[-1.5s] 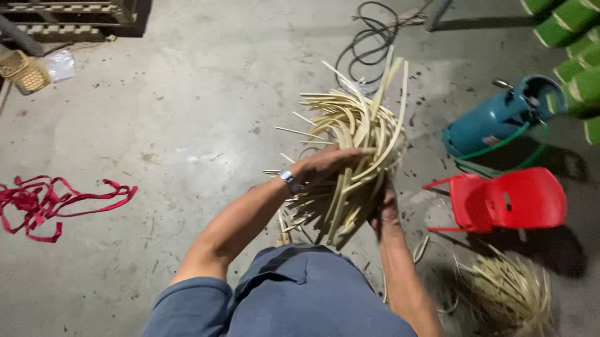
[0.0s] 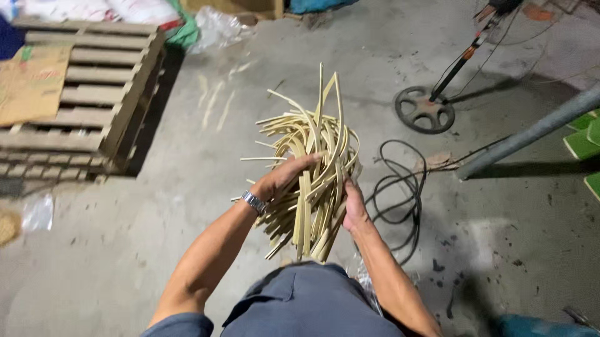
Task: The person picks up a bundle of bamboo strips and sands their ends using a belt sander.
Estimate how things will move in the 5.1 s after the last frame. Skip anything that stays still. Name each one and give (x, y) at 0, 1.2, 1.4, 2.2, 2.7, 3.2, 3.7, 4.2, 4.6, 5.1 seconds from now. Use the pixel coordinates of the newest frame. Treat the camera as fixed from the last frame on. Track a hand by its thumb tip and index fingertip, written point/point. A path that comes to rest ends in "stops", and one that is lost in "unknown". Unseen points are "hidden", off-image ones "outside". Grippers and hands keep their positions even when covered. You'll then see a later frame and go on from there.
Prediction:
large bundle of curved bamboo strips: (307, 173) outside outside outside outside outside outside outside outside outside
left hand: (316, 156)/(331, 157) outside outside outside outside outside outside outside outside outside
right hand: (347, 176)/(334, 172) outside outside outside outside outside outside outside outside outside

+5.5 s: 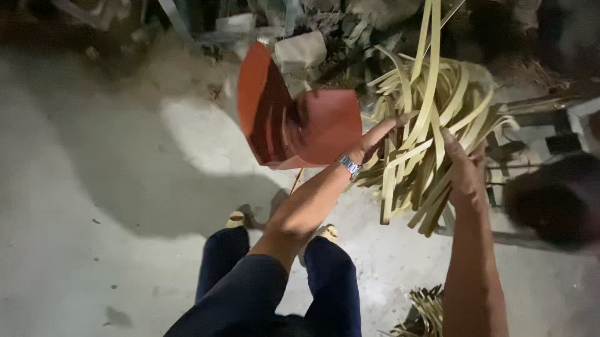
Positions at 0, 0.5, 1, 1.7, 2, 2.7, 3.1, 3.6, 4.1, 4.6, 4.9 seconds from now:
large bundle of curved bamboo strips: (429, 131) (334, 118) (325, 126) (322, 124) (316, 122) stops
small bunch of curved bamboo strips: hidden hidden hidden hidden (336, 105) (418, 150) outside outside outside outside outside
left hand: (397, 119)/(412, 115) (305, 116)/(312, 118) (295, 162)/(301, 166) (299, 187)/(300, 187) (303, 166)/(301, 165) (442, 106)/(461, 104) outside outside outside outside outside
right hand: (446, 135)/(458, 119) (315, 135)/(323, 125) (294, 136)/(316, 116) (318, 132)/(332, 127) (327, 124)/(345, 114) (439, 254)/(450, 177) outside/(581, 245) outside outside outside outside

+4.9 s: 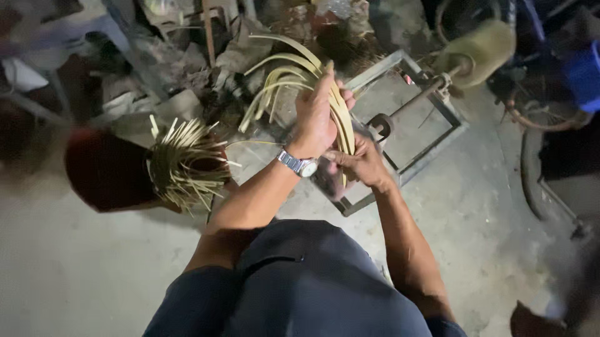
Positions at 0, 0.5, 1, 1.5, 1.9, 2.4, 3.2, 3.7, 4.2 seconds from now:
small bunch of curved bamboo strips: (323, 84) (341, 143) (342, 145) (343, 145) (346, 146) (345, 146) (353, 143) stops
left hand: (326, 70)/(331, 77) (284, 217)/(286, 211) (263, 250)/(265, 246) (278, 245)/(272, 237) (334, 204)/(333, 196) (356, 185)/(357, 169) (361, 167)/(352, 173) (365, 169)/(357, 174) (339, 200)/(329, 195)
right hand: (330, 155)/(330, 148) (348, 164)/(350, 173) (348, 166)/(355, 178) (354, 167)/(357, 175) (354, 168)/(358, 179) (359, 171)/(356, 175) (360, 159)/(354, 164) (358, 160)/(353, 165) (365, 171)/(361, 168)

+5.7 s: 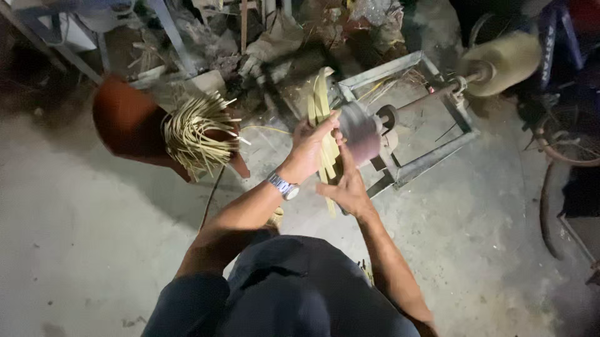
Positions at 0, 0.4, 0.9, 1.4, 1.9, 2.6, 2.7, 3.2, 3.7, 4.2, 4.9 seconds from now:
small bunch of curved bamboo strips: (322, 122) (329, 110) (328, 118) (341, 115) (343, 115) (340, 111) (341, 111) (360, 116) (329, 119) (357, 115) (336, 108)
left hand: (334, 119)/(338, 113) (338, 107)/(340, 107) (305, 167)/(302, 170) (308, 176)/(306, 173) (308, 177)/(306, 175) (310, 179)/(308, 178) (310, 180)/(307, 179) (314, 182)/(313, 180) (310, 183)/(309, 180) (308, 188)/(307, 184) (302, 182)/(300, 182)
right hand: (309, 191)/(334, 138) (323, 155)/(325, 148) (329, 146)/(325, 159) (342, 133)/(337, 146) (343, 132)/(338, 146) (347, 137)/(339, 145) (348, 139)/(341, 145) (368, 151)/(358, 162) (347, 154)/(335, 161) (361, 147)/(351, 157) (366, 138)/(373, 133)

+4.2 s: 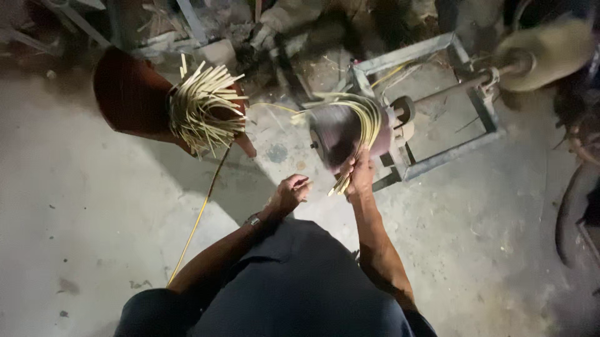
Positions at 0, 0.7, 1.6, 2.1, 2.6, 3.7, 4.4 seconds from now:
small bunch of curved bamboo strips: (368, 112) (346, 102) (335, 115) (353, 124) (360, 165) (380, 172) (375, 126)
left hand: (308, 186)/(307, 180) (301, 179)/(301, 177) (310, 188)/(307, 186) (325, 186)/(321, 183) (352, 198)/(340, 164) (353, 197)/(372, 120) (366, 159)/(375, 157)
right hand: (368, 148)/(357, 158) (376, 138)/(384, 133) (363, 154)/(372, 146) (397, 150)/(396, 149) (394, 212)/(397, 210) (427, 216)/(412, 191) (451, 129)/(490, 73)

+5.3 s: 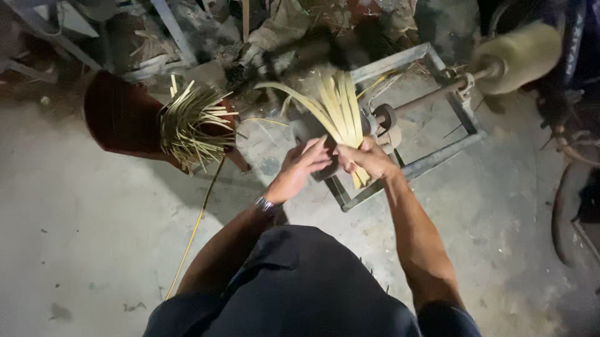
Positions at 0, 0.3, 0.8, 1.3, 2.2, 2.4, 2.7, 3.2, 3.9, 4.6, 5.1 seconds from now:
small bunch of curved bamboo strips: (343, 117) (330, 132) (336, 117) (334, 122) (335, 115) (321, 111) (351, 113) (323, 118) (357, 143) (383, 173) (389, 243)
left hand: (313, 147)/(325, 141) (273, 180)/(276, 177) (269, 187)/(273, 184) (341, 174)/(330, 138) (298, 180)/(278, 149) (312, 174)/(300, 140) (306, 183)/(305, 158) (291, 175)/(293, 153) (280, 171)/(284, 150) (290, 198)/(260, 127) (350, 231)/(362, 216)
right hand: (339, 155)/(340, 160) (326, 140)/(326, 148) (338, 145)/(341, 147) (365, 165)/(360, 154) (337, 178)/(335, 173) (334, 149)/(329, 156) (353, 156)/(349, 157) (325, 150)/(322, 157) (354, 190)/(346, 195) (362, 233)/(366, 231) (410, 300)/(428, 275)

